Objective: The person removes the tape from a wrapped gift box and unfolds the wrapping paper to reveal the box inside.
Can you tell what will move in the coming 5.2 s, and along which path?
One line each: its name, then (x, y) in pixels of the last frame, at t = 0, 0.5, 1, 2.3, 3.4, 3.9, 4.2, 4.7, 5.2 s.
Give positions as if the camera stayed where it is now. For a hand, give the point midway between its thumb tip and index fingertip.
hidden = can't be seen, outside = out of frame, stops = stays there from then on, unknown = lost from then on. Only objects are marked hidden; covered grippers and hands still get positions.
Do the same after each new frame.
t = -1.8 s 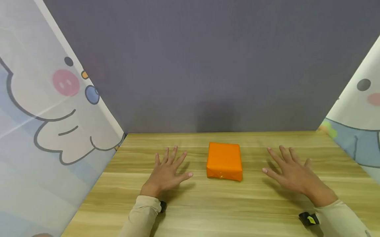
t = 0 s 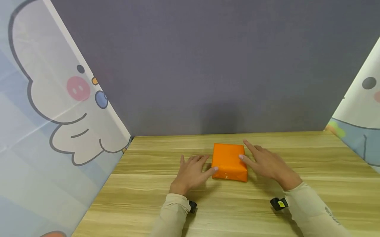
gift box wrapped in orange paper: (229, 162) (229, 162) (229, 162) (232, 159) (232, 154) (234, 156) (233, 158) (234, 160) (236, 162)
left hand: (214, 164) (217, 161) (216, 165) (216, 155) (218, 150) (221, 154) (223, 158) (226, 166) (229, 169)
right hand: (245, 150) (246, 152) (245, 156) (248, 157) (251, 151) (253, 152) (250, 154) (252, 155) (254, 155)

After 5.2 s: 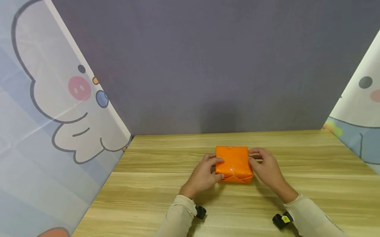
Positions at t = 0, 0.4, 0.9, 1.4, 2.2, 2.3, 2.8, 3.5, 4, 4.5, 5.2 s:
left hand: (226, 171) (226, 172) (225, 171) (230, 169) (231, 170) (231, 170) (230, 169) (230, 173) (230, 175) (231, 179) (232, 186)
right hand: (252, 157) (251, 157) (248, 158) (246, 160) (244, 158) (245, 159) (241, 162) stops

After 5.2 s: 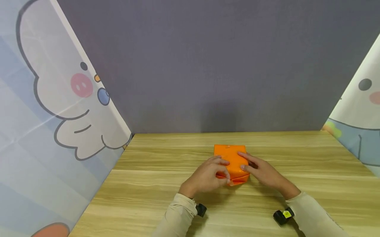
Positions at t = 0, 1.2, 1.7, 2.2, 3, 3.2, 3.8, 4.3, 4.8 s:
left hand: (231, 186) (231, 172) (227, 161) (231, 160) (228, 161) (228, 161) stops

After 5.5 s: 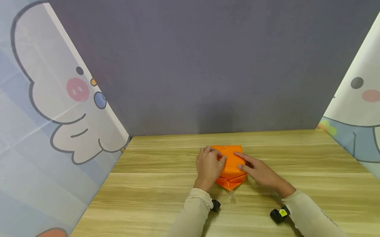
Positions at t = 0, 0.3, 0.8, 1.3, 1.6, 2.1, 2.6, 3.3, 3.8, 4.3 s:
left hand: (225, 160) (222, 159) (219, 159) (216, 158) (213, 158) (210, 157) (208, 156) (203, 156) (201, 157) (199, 160)

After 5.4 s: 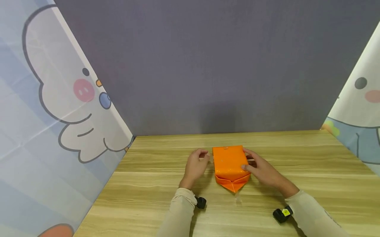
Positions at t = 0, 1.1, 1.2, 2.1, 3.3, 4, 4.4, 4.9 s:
left hand: (209, 155) (212, 156) (213, 156) (214, 158) (218, 158) stops

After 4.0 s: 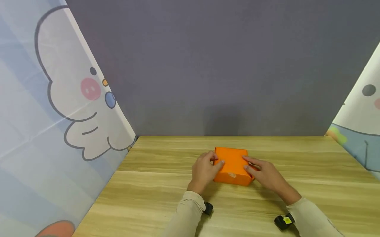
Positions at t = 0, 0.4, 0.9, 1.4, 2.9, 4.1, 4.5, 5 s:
left hand: (222, 164) (222, 163) (221, 164) (218, 163) (212, 163) (205, 163) (200, 163) (194, 165)

